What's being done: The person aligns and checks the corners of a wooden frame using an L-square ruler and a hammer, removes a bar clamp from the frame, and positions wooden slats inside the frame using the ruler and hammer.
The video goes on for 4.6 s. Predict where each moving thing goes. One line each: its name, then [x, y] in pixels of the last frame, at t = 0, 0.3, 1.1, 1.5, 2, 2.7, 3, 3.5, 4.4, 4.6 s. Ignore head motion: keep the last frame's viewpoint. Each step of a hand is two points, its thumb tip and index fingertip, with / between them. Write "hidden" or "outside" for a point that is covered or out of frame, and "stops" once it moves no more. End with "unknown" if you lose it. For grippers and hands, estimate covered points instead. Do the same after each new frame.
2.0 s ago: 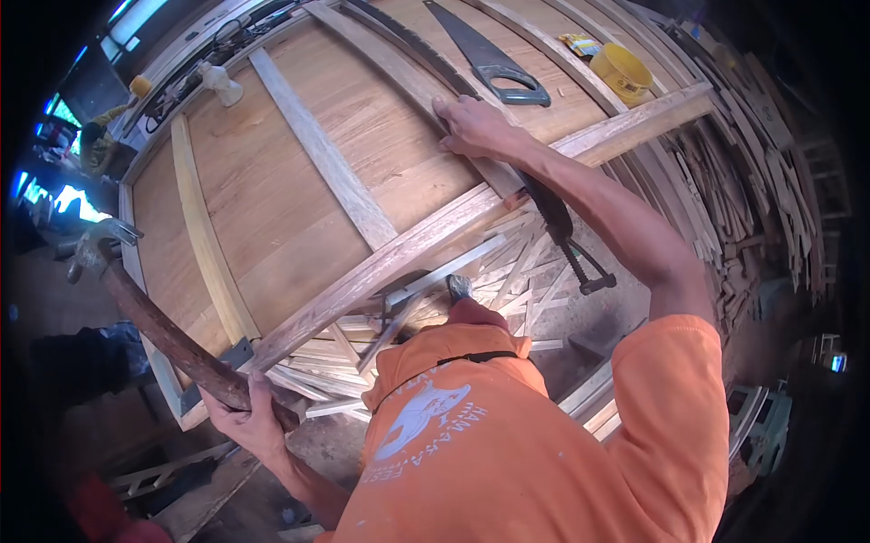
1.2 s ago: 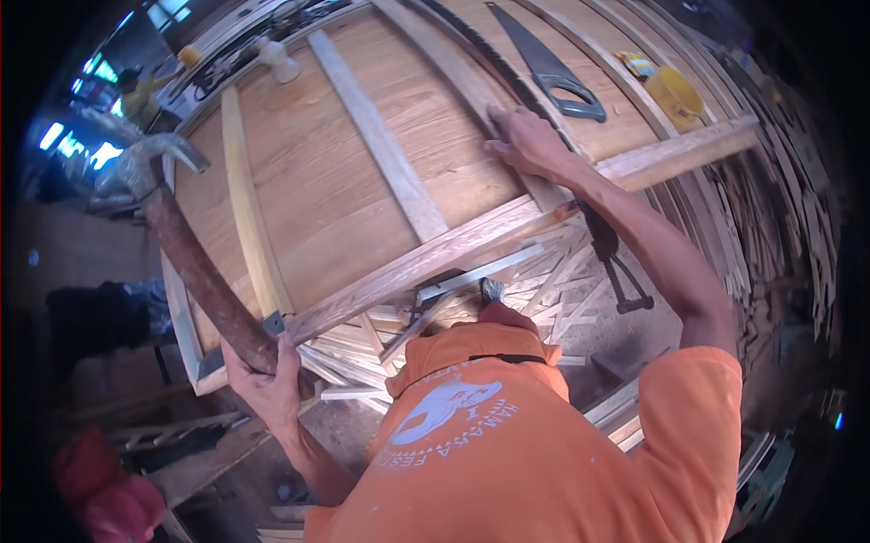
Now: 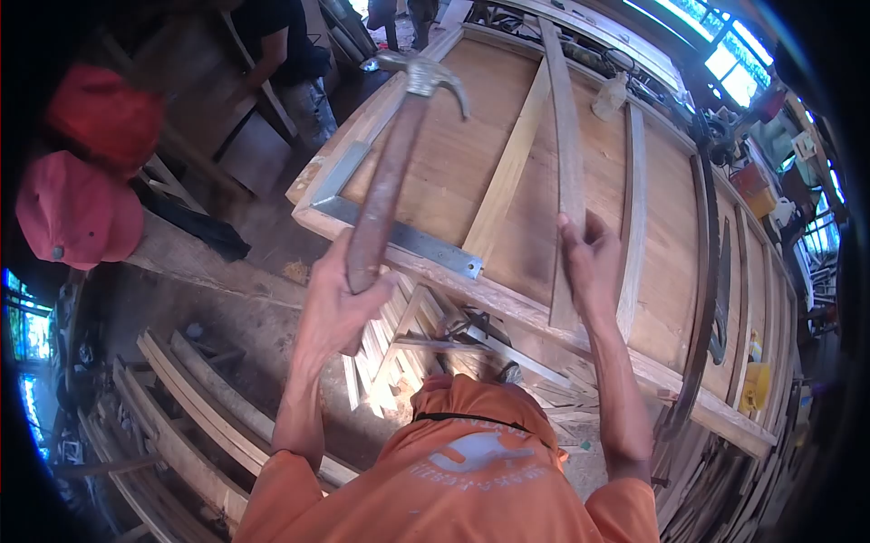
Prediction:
claw hammer with wooden handle: [387, 183] [556, 277] [571, 275] stops
long grey-brown wooden slat: [570, 163] [661, 177] [685, 148] [711, 147] [705, 112] [686, 141] [700, 191] [608, 207] [586, 196] [552, 185]
metal L-square ruler: [397, 235] [397, 235] [397, 235] [397, 235] [397, 235] [397, 235] [397, 235] [374, 219] [392, 138] [264, 73]
left hand: [401, 280]/[385, 238] [530, 330]/[518, 309] [565, 69]/[575, 61] [578, 65]/[579, 61] [533, 194]/[539, 164] [444, 267]/[453, 221] [456, 288]/[472, 242] [434, 245]/[437, 234] [383, 142]/[382, 152] [259, 78]/[284, 88]
right hand: [567, 214]/[573, 210] [660, 242]/[663, 232] [691, 216]/[691, 206] [723, 227]/[723, 223] [735, 125]/[728, 143] [701, 242]/[696, 240] [685, 268]/[678, 263] [603, 263]/[595, 264] [576, 263]/[565, 258] [540, 267]/[535, 264]

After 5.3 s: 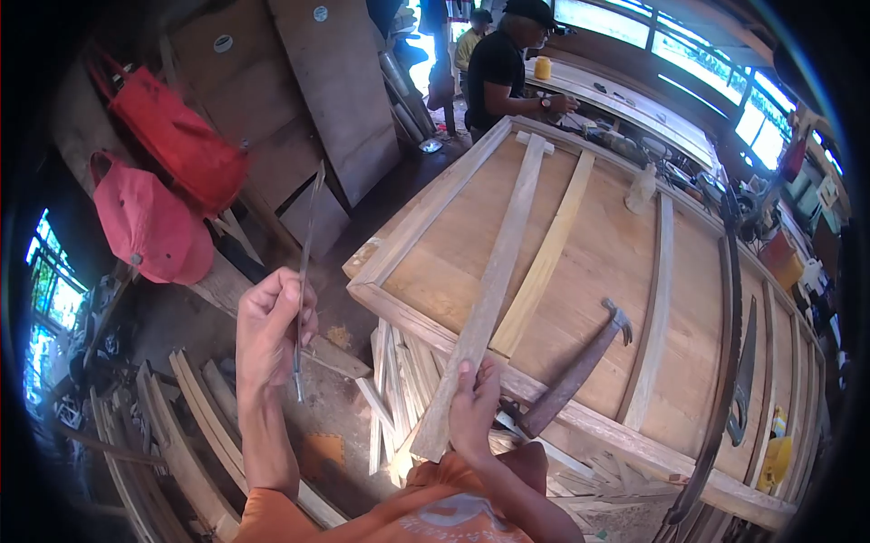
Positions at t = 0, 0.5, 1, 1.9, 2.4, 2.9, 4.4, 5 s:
long grey-brown wooden slat: [495, 278] [547, 271] [547, 271] [488, 264] [509, 230] [513, 244] [525, 226] [525, 226]
metal L-square ruler: [303, 278] [426, 255] [618, 286] [655, 262] [709, 298] [714, 352] [726, 308] [757, 280]
left hand: [296, 273]/[302, 295] [432, 272]/[423, 295] [535, 538]/[550, 386] [487, 309]/[460, 276] [508, 264]/[491, 229] [525, 260]/[513, 238] [488, 279]/[497, 267] [573, 283]/[576, 266]
right hand: [469, 359]/[470, 353] [385, 432]/[408, 344] [559, 357]/[537, 337] [617, 312]/[617, 289] [662, 355]/[666, 329] [676, 400]/[686, 373] [688, 342]/[681, 324] [733, 288]/[726, 282]

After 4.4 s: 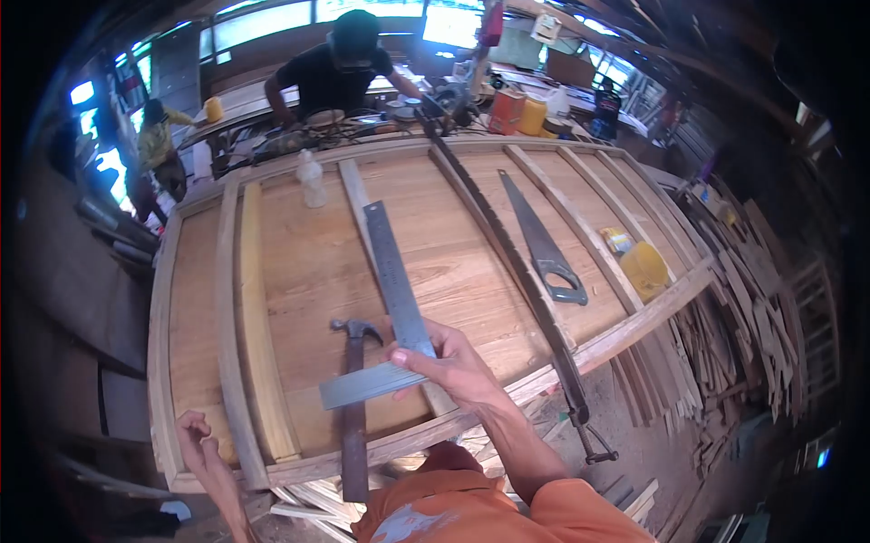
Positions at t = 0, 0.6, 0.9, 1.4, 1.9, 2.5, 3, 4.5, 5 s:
metal L-square ruler: [398, 299] [401, 210] [423, 183] [398, 173] [389, 173] [391, 177] [209, 190] stops
left hand: [208, 432]/[203, 419] [261, 378]/[252, 361] [243, 395]/[237, 379] [214, 455]/[210, 439] [224, 537]/[208, 524] [183, 542]/[169, 532] [193, 460]/[184, 444] [99, 272]/[90, 257] [119, 235]/[108, 218]
right hand: [396, 350]/[387, 322] [442, 212]/[433, 211] [429, 187]/[423, 186] [403, 177]/[397, 178] [387, 185]/[381, 191] [384, 181]/[392, 177] [353, 368]/[359, 342] [378, 405]/[375, 388] [377, 416]/[374, 391]

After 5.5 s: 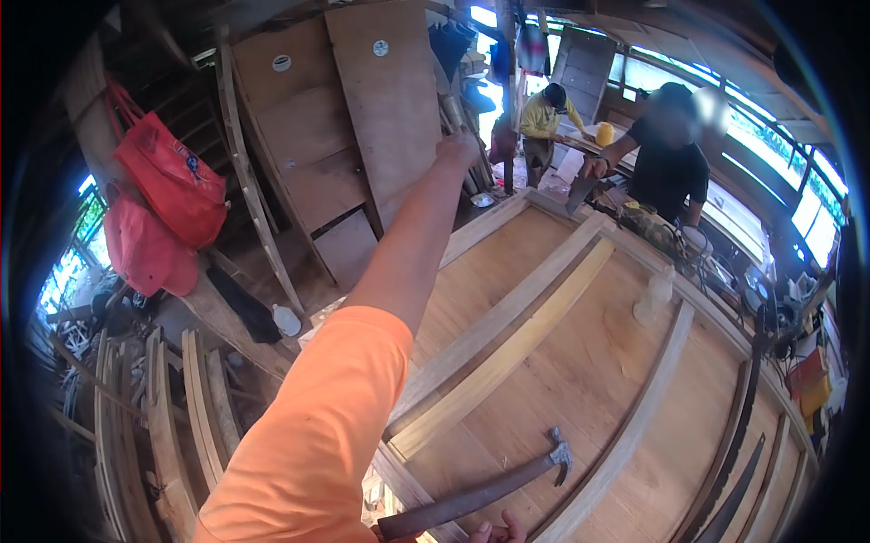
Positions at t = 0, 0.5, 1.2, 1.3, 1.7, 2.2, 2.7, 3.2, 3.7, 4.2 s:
claw hammer with wooden handle: [481, 497] [481, 497] [481, 498] [485, 497] [497, 527] outside [356, 542] [360, 529] [335, 537] [372, 534]
long grey-brown wooden slat: [506, 308] [506, 308] [506, 308] [484, 338] [488, 345] [485, 342] [485, 340] [483, 340] [480, 341] [475, 341]
left hand: [463, 149]/[461, 124] [475, 192]/[475, 155] [407, 351]/[417, 324] [421, 357]/[423, 327] [433, 393]/[433, 347] [423, 402]/[429, 357] stops
right hand: [481, 523]/[503, 513] [489, 523]/[510, 515] [473, 489]/[534, 496] [469, 484]/[526, 491] [464, 511]/[476, 508] outside [302, 542]/[337, 539] [309, 524]/[342, 533] [287, 526]/[316, 532] [319, 521]/[355, 532]

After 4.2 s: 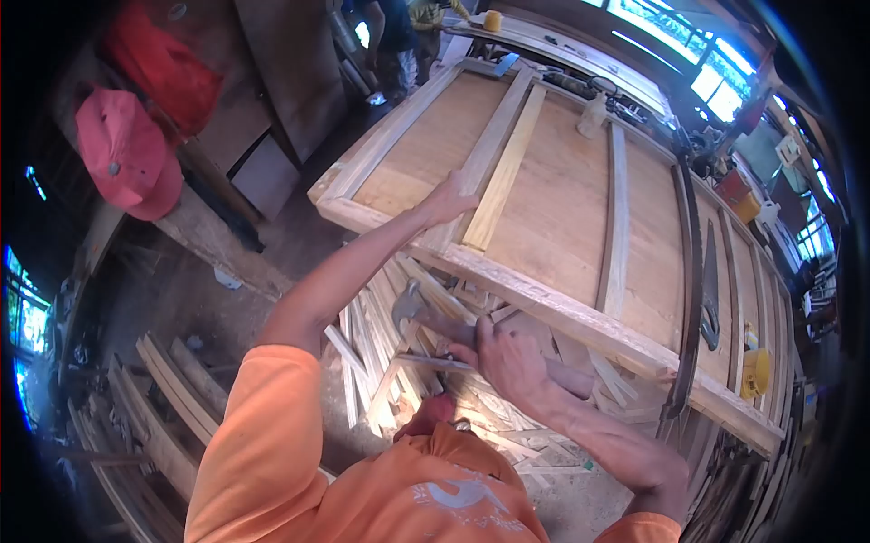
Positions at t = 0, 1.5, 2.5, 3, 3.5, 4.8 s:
claw hammer with wooden handle: [489, 345] [600, 287] [601, 280] [575, 273] [574, 286] [591, 274]
left hand: [479, 197]/[460, 170] [434, 228]/[420, 197] [511, 200]/[509, 168] [511, 192]/[508, 162] [501, 193]/[502, 172] [480, 277]/[479, 277]
right hand: [456, 342]/[493, 330] [600, 282]/[585, 296] [617, 281]/[605, 297] [585, 269]/[570, 297] [579, 267]/[556, 285] [582, 300]/[579, 288]

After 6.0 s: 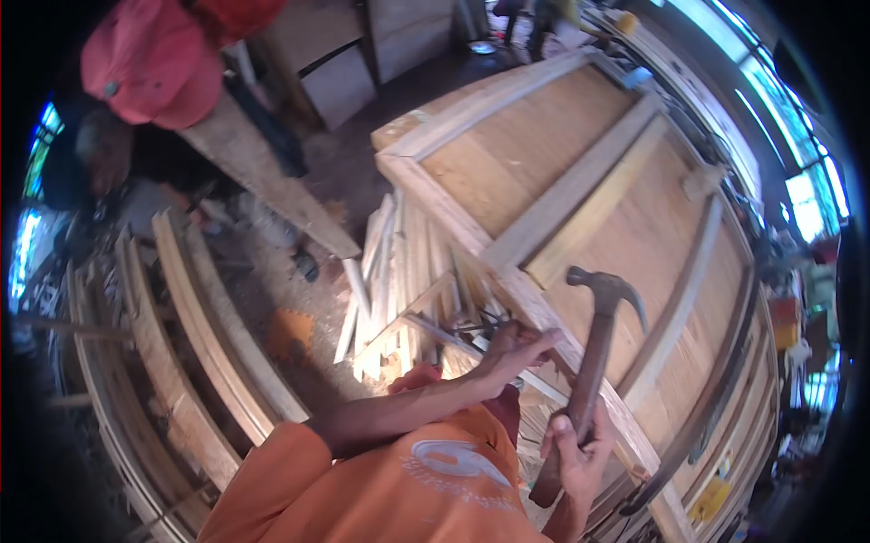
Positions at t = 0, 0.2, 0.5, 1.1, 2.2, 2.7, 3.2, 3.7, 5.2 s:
claw hammer with wooden handle: [587, 380] [589, 381] [633, 389] [660, 385] [677, 413] [657, 392] [658, 394] [660, 417] [656, 420]
left hand: [558, 329]/[549, 335] [556, 329]/[546, 335] [561, 331]/[548, 336] [555, 331]/[544, 335] [637, 389]/[644, 373] [599, 422]/[625, 410] [599, 424]/[620, 411] [600, 425]/[624, 413] [602, 423]/[621, 397]
right hand: [559, 413]/[571, 385] [566, 410]/[576, 384] [620, 400]/[626, 370] [654, 393]/[654, 364] [662, 431]/[692, 419] [653, 398]/[677, 399] [664, 393]/[666, 392] [666, 415]/[666, 412] [756, 400]/[752, 392]

